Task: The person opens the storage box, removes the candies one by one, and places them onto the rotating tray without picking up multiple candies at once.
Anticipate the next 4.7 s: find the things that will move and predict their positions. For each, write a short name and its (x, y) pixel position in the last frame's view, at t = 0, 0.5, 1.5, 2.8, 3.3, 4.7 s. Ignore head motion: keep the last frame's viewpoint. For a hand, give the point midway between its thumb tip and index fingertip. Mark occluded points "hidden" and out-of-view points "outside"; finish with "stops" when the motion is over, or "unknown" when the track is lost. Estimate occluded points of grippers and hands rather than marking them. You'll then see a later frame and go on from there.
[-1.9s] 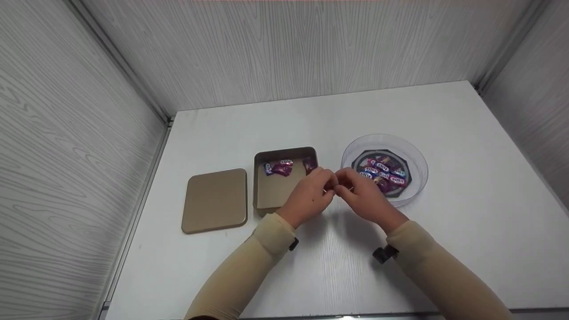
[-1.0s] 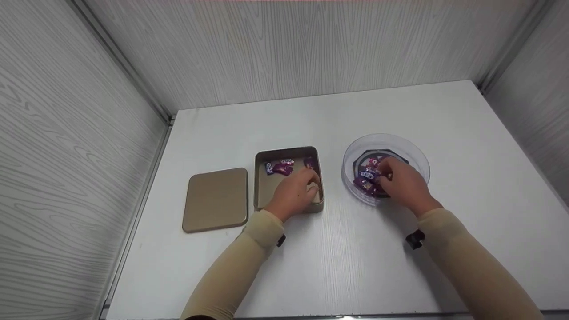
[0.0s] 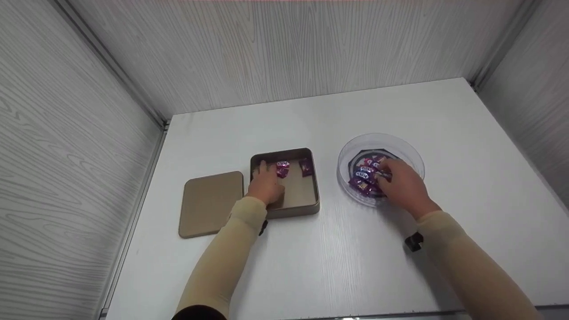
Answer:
purple wrapped candy: (282, 172) (287, 179) (288, 190) (321, 180) (339, 177) (361, 175)
left hand: (274, 171) (283, 176) (281, 186) (321, 175) (324, 176) (272, 168)
right hand: (375, 170) (372, 169) (344, 181) (322, 183) (337, 177) (359, 171)

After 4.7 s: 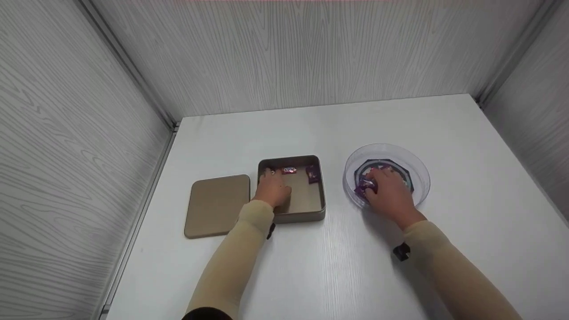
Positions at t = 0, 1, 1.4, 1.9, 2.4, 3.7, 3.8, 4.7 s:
blue and purple wrapped candy: (272, 172) hidden hidden (289, 183) (319, 184) (369, 178) (369, 181) hidden
pink wrapped candy: (289, 170) (289, 170) (289, 170) (289, 170) (289, 170) (289, 170) (289, 170) (294, 185)
left hand: (279, 174) (280, 183) (279, 184) (286, 177) (321, 177) (317, 181) (313, 180) (291, 174)
right hand: (365, 180) (359, 183) (356, 184) (350, 184) (330, 187) (368, 180) (372, 179) (375, 177)

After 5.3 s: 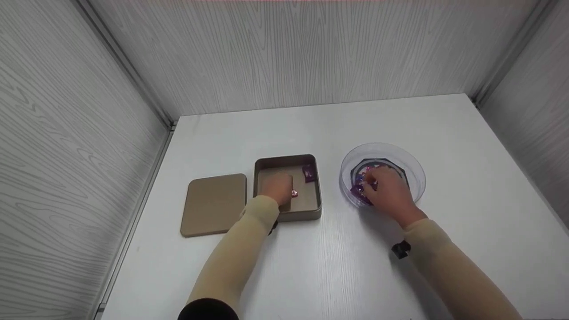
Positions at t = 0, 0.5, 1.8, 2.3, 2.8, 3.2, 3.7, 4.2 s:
pink wrapped candy: (294, 193) (301, 183) (344, 189) hidden hidden hidden hidden hidden
dark purple wrapped candy: (309, 172) (309, 172) (309, 172) (309, 172) (309, 172) (308, 170) (306, 188) (330, 183)
left hand: (287, 185) (298, 183) (333, 187) (315, 180) (303, 174) (307, 174) (300, 184) (327, 182)
right hand: (362, 179) (344, 188) (341, 184) (374, 172) (379, 173) (378, 175) (367, 178) (341, 185)

